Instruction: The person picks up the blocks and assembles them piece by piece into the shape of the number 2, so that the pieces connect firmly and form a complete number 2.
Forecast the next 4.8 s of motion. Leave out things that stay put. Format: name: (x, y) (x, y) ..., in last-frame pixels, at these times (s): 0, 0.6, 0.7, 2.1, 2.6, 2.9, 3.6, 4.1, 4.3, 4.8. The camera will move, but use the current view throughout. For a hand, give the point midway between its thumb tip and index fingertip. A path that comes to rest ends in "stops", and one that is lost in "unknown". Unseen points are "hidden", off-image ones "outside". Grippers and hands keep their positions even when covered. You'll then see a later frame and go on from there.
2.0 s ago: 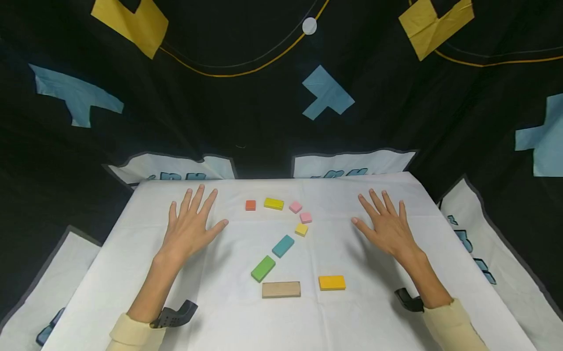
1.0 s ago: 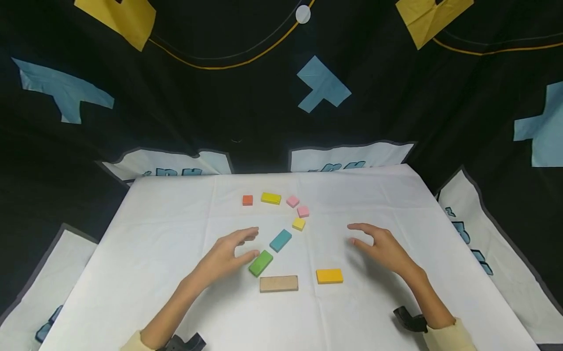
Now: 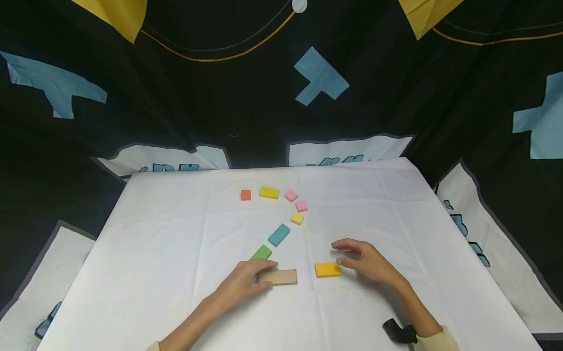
long natural wood block: (278, 278) (278, 277) (278, 277) (280, 274) (282, 267) stops
orange-yellow rectangular block: (328, 270) (328, 269) (329, 269) (329, 269) (329, 268) (328, 268) (321, 262) (315, 261) stops
right hand: (326, 253) (321, 268) (321, 268) (321, 269) (321, 269) (321, 268) (313, 262) (308, 261) stops

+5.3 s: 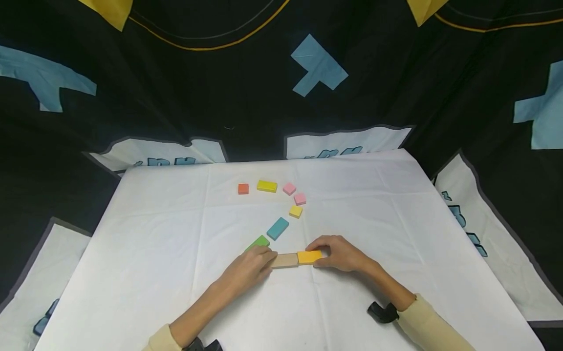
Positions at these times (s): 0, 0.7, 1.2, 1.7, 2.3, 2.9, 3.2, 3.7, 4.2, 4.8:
left hand: (268, 261) (268, 261) (266, 260) (236, 246) (246, 248) (252, 246) (252, 247) (251, 248) (252, 246) (255, 244)
right hand: (303, 257) (303, 257) (297, 256) (289, 258) stops

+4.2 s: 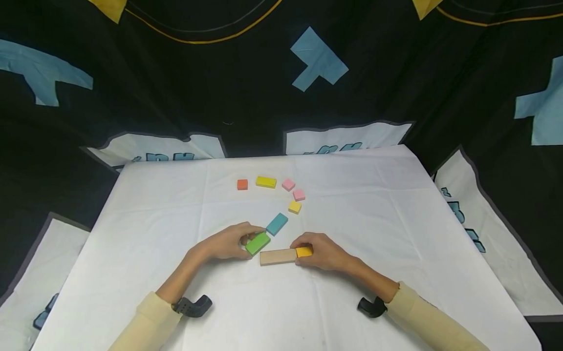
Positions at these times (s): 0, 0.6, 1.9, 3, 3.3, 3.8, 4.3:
green rectangular block: (258, 243) (260, 241) (262, 239) (272, 238) stops
left hand: (251, 242) (254, 240) (254, 238) (264, 237) (263, 236) (263, 236) (265, 226)

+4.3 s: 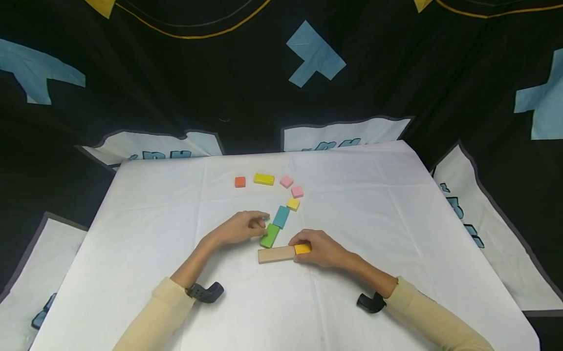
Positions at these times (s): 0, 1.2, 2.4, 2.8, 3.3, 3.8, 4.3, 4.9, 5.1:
left hand: (262, 224) (277, 214) (275, 209) (274, 209) (273, 210) (272, 211) (274, 209) (282, 201) (284, 201)

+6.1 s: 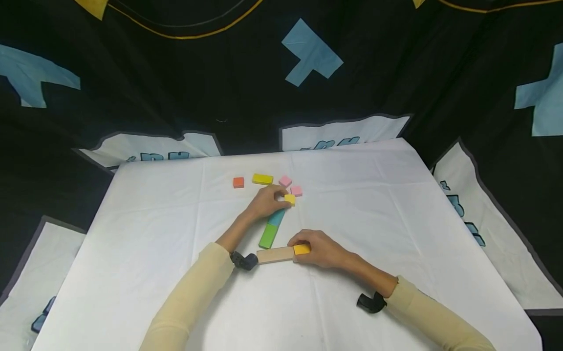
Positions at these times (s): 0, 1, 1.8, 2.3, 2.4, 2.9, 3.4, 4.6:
left hand: (283, 198) (274, 197) (273, 197) (272, 198) (272, 198) (272, 197) (268, 205) (267, 241)

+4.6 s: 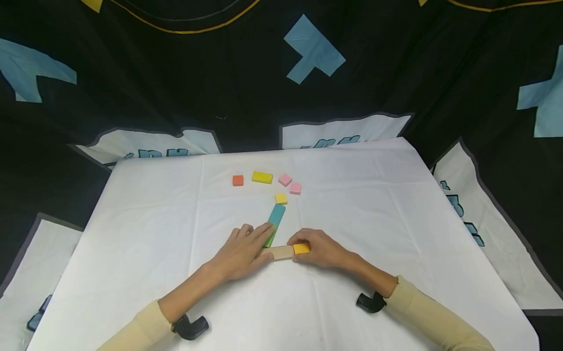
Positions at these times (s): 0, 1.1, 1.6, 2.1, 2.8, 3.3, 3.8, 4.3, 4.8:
small pink square block: (296, 188) (296, 188) (296, 188) (296, 188) (293, 187) (285, 186) (280, 186) stops
right hand: (284, 251) (292, 210) (291, 185) (289, 188) (286, 186) (278, 185) (272, 186) stops

